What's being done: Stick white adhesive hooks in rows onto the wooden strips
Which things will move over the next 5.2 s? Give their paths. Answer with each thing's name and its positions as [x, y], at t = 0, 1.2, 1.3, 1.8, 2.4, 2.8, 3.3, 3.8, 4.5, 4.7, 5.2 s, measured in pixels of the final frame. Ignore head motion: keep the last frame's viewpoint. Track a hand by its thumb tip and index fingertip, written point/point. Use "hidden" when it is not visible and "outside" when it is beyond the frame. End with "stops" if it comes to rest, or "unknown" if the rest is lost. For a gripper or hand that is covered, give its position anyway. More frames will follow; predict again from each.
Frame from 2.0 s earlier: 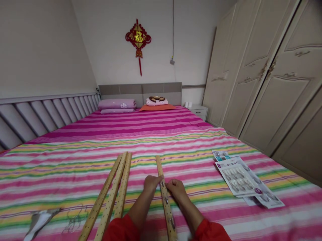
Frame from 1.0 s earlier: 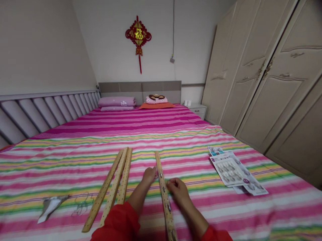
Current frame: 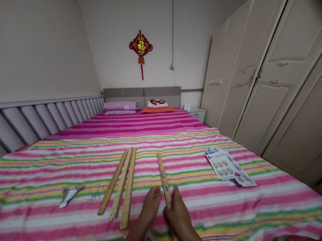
wooden strip with hooks: [165, 185] [167, 195] stops
clear plastic hook package: hidden hidden hidden hidden hidden hidden [129, 233] [158, 200] [162, 196] [162, 198] [167, 214]
left hand: [162, 191]/[161, 188] [161, 191]/[164, 183] [161, 191]/[164, 183] [161, 194]/[160, 187] [153, 220]/[153, 203] [141, 240]/[150, 218] [134, 200]/[135, 185] [135, 179]/[135, 171] [148, 194]/[150, 183] [148, 198]/[150, 184] [159, 212]/[159, 198]
right hand: [170, 206]/[176, 185] [179, 220]/[183, 200] [188, 207]/[189, 195] [223, 168]/[236, 162] [220, 174]/[226, 168] [183, 206]/[179, 203] [150, 239]/[145, 234] [171, 195]/[169, 200] [173, 190]/[170, 188] [172, 193]/[169, 177] [166, 197]/[164, 199]

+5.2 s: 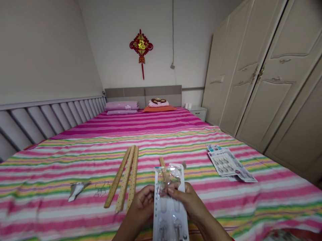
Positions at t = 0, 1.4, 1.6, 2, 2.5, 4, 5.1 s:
clear plastic hook package: [170, 204] [163, 206] [161, 205] [160, 203] [159, 192] [167, 204] [172, 207]
left hand: [162, 202]/[162, 190] [167, 222]/[162, 212] [165, 210]/[163, 215] [143, 197]/[149, 181] [158, 205]/[154, 200] [156, 202]/[153, 207] [158, 198]/[156, 196]
right hand: [169, 189]/[167, 192] [160, 188]/[163, 200] [159, 188]/[160, 201] [163, 183]/[163, 198] [163, 183]/[162, 189] [163, 206]/[166, 210] [168, 206]/[168, 205]

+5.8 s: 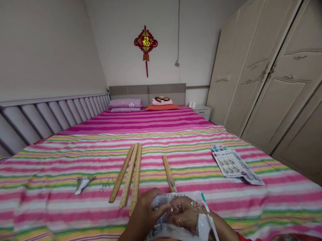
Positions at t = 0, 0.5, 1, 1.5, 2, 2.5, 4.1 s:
clear plastic hook package: [181, 216] [184, 196] [183, 201] [184, 204] [166, 181] [171, 190] [179, 206]
left hand: [167, 203]/[165, 200] [167, 197]/[164, 209] [171, 201]/[169, 210] [171, 204]/[172, 211] [161, 185]/[161, 186] [165, 194]/[166, 204] [150, 193]/[151, 192]

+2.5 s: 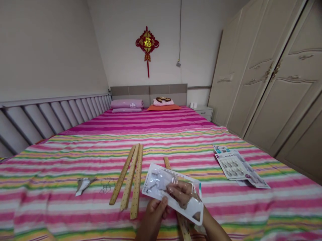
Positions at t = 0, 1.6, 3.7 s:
clear plastic hook package: [173, 193] [181, 211] [177, 194]
left hand: [166, 197]/[168, 208] [152, 196]/[152, 194] [154, 190]/[159, 203]
right hand: [169, 187]/[168, 189] [161, 200]/[164, 209] unknown

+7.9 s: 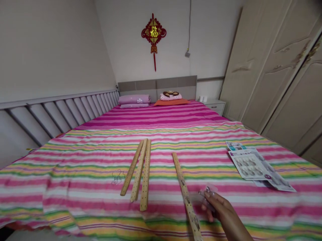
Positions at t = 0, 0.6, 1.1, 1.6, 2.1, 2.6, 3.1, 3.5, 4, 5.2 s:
clear adhesive hook: [209, 192] [207, 193] [183, 202] [178, 191] [184, 193] [190, 198] [189, 200] [188, 206] stops
clear adhesive hook: [206, 203] [200, 203] [192, 199] [202, 203] [210, 190] stops
right hand: [203, 191]/[203, 201] [201, 193]/[201, 208] [184, 205]/[186, 215] [198, 197]/[199, 197] [211, 186]/[212, 176] [193, 202]/[189, 193] [195, 196]/[189, 194] [191, 198]/[191, 208] stops

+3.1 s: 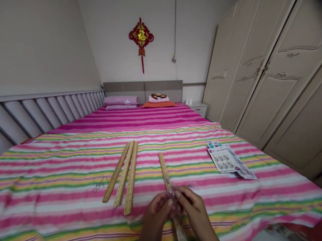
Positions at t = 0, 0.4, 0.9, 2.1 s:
clear adhesive hook: [171, 197] [170, 202] stops
left hand: [171, 198]/[172, 194] [166, 189]/[169, 193] stops
right hand: [176, 192]/[171, 191] [173, 195]/[173, 205] stops

